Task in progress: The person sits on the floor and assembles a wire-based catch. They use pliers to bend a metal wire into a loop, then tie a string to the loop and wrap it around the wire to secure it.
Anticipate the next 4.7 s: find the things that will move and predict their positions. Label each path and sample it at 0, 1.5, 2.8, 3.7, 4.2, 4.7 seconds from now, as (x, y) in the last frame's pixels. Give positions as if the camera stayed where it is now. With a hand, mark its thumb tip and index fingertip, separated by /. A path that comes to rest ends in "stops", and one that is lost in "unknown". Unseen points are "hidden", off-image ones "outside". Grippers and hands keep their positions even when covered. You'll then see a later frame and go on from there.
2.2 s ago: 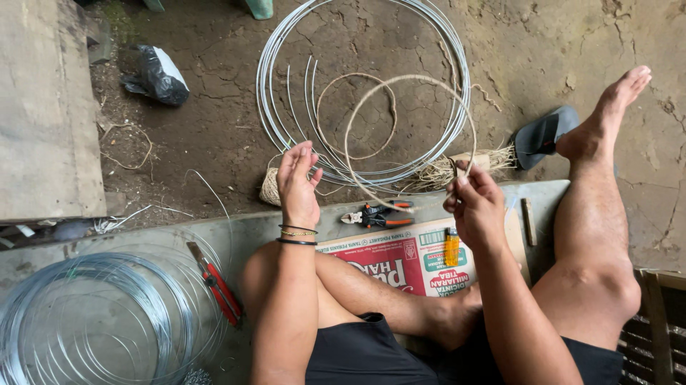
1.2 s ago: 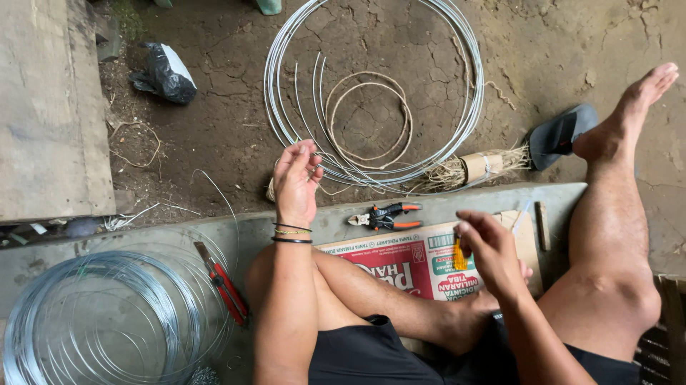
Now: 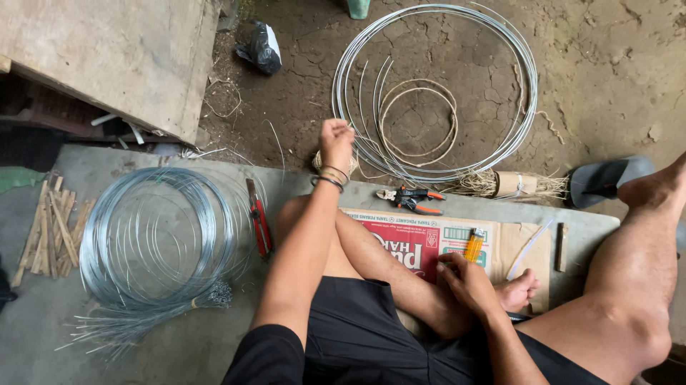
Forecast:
length of silver wire: (360, 112) (371, 91) (413, 140) hidden hidden hidden
left hand: (350, 128)/(345, 122) (373, 97)/(373, 93) (457, 170)/(466, 160) (467, 217)/(482, 210) (439, 231)/(451, 225) (454, 257)/(462, 247)
right hand: (441, 268)/(440, 260) (444, 258)/(443, 256) (513, 267)/(514, 258) outside unknown

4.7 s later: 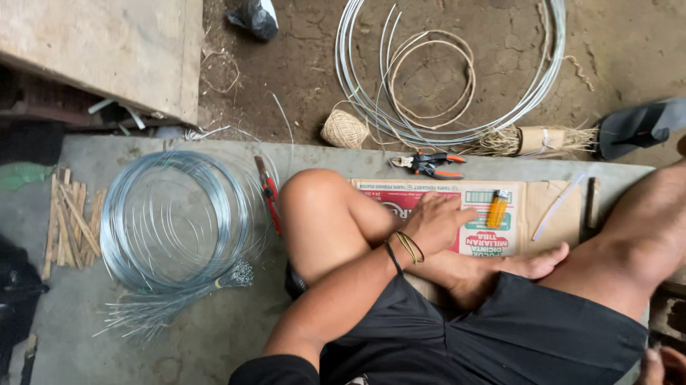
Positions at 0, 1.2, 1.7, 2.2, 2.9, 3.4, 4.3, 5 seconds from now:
gray pliers with black handles: hidden outside outside outside outside (534, 163) (534, 164) (527, 174)
length of silver wire: hidden (435, 114) (411, 108) (411, 99) (399, 66) (407, 49) (399, 65) (393, 67)
left hand: (471, 228)/(480, 217) (462, 173)/(469, 167) (409, 160)/(413, 154) (462, 161)/(472, 153) (517, 140)/(520, 136) (516, 143)/(517, 142) (512, 161)/(515, 158) (506, 170)/(508, 166)
right hand: (653, 340)/(664, 338) outside (619, 343)/(640, 340) (649, 315)/(652, 314) (645, 288)/(645, 274) (513, 202)/(515, 185) (532, 204)/(536, 171) (525, 208)/(534, 181)

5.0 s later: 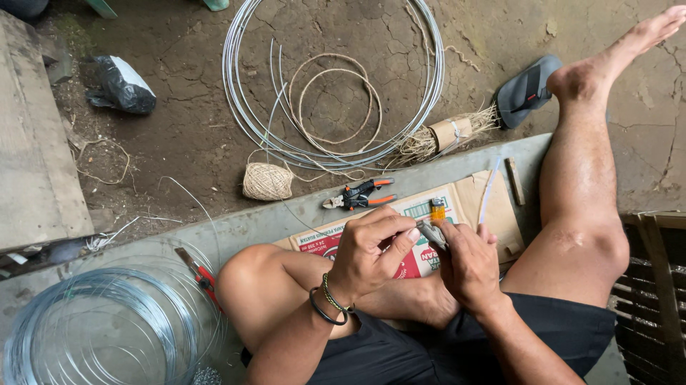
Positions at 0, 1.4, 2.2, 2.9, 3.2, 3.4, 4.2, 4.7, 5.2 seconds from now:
gray pliers with black handles: (433, 235) (439, 274) (440, 233) (441, 235) (447, 231) (452, 235) (462, 243) (463, 248) (462, 242)
length of silver wire: (268, 155) (319, 160) (301, 159) (305, 166) (301, 167) (302, 170) (307, 168) (303, 170) (294, 168)
left hand: (414, 233)/(414, 226) (413, 268)/(410, 256) (426, 240)/(426, 231) (432, 244)/(426, 237) (435, 239)/(430, 231) (440, 240)/(435, 232) (450, 244)/(444, 237) (450, 248)/(445, 241) (445, 242)/(440, 237)
right hand: (440, 243)/(440, 220) (446, 294)/(438, 305) (449, 244)/(450, 210) (446, 241)/(447, 216) (452, 239)/(459, 213) (455, 240)/(463, 217) (460, 242)/(469, 233) (457, 245)/(463, 235) (453, 246)/(460, 228)

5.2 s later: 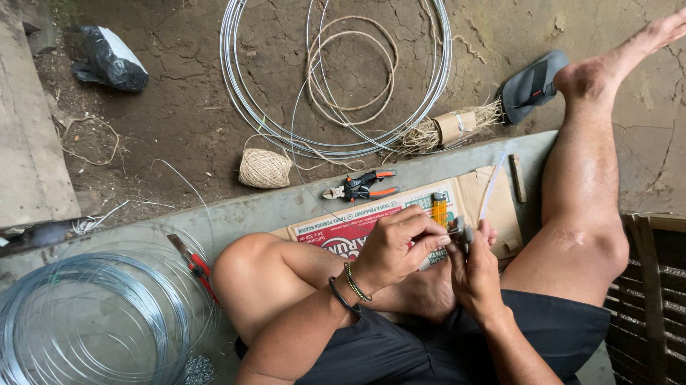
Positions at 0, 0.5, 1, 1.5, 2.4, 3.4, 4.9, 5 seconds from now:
gray pliers with black handles: (463, 241) (395, 247) (391, 246) (387, 244) (390, 245) (428, 232) (442, 225) (442, 226)
length of silver wire: (293, 158) (284, 145) (284, 147) (268, 174) (295, 158) (295, 154) (285, 158) (286, 158)
left hand: (447, 241)/(442, 235) (387, 197)/(385, 193) (374, 186)/(376, 182) (155, 192)/(147, 186) (255, 177)/(252, 165) (422, 212)/(419, 208) (430, 219)/(427, 214) (430, 219)/(427, 214)
right hand: (450, 243)/(459, 226) (396, 257)/(397, 231) (398, 255)/(397, 235) (397, 252)/(395, 233) (397, 257)/(395, 234) (422, 238)/(421, 231) (434, 229)/(443, 225) (434, 229)/(443, 225)

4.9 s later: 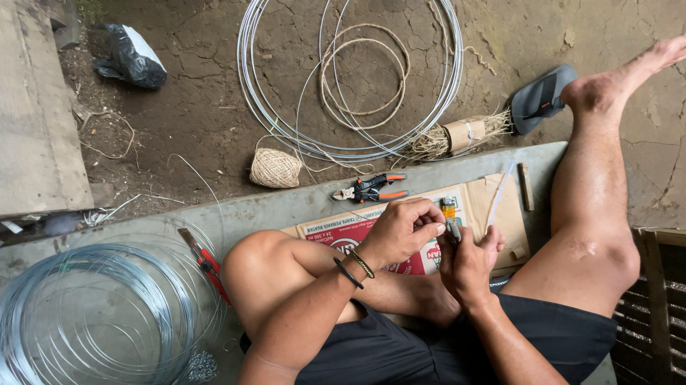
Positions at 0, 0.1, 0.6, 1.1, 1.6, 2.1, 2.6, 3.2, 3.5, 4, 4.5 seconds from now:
gray pliers with black handles: (451, 234) (452, 235) (434, 235) (408, 269) (444, 268) stops
length of silver wire: (301, 160) (302, 161) (300, 157) (310, 170) (310, 162) (307, 158) (311, 142) (330, 163) (345, 161) (336, 160) (337, 170)
ball of jute twine: (275, 168) (275, 168) (275, 168) (275, 168) (275, 168) (254, 167) (262, 160) (297, 173) (301, 170) (300, 179) (296, 177)
left hand: (442, 227)/(439, 222) (442, 227)/(439, 222) (431, 214)/(434, 204) (436, 231)/(440, 222) (404, 196)/(407, 181) (297, 159)/(297, 151) (300, 143)/(297, 136) (428, 245)/(437, 229) (431, 243)/(443, 235) (456, 207)/(461, 189) (460, 214)/(460, 205)
right hand: (443, 237)/(453, 233) (443, 238)/(453, 234) (426, 240)/(434, 224) (422, 236)/(419, 224) (426, 231)/(416, 223) (425, 237)/(415, 228) (450, 221)/(435, 211) (444, 210)/(433, 200) (441, 219)/(429, 216) (452, 231)/(445, 213) (486, 230)/(482, 212)

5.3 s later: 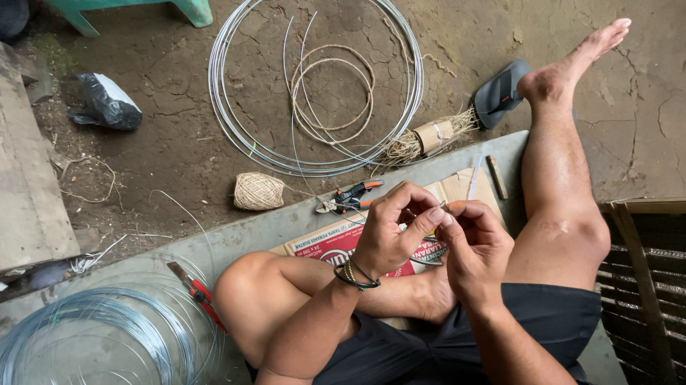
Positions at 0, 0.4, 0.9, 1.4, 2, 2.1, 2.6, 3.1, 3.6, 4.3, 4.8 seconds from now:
length of silver wire: (305, 182) (304, 181) (303, 181) (303, 182) (303, 182) (303, 182) (297, 180) (294, 180) (278, 177) (272, 175) (282, 178)
left hand: (439, 212)/(433, 207) (432, 210)/(429, 207) (438, 210)/(434, 201) (436, 214)/(435, 208) (435, 212)/(433, 205) (435, 212)/(434, 205) (429, 216)/(429, 210) (429, 231)/(430, 225) (424, 223)/(420, 218) (421, 212)/(417, 208) (428, 230)/(424, 228)
right hand: (444, 219)/(448, 211) (442, 221)/(448, 210) (455, 221)/(466, 205) (445, 221)/(465, 210) (443, 223)/(456, 205) (442, 223)/(453, 206) (443, 229)/(442, 218) (442, 224)/(445, 218) (434, 221)/(440, 216) (440, 233)/(439, 227) (430, 220)/(428, 219)

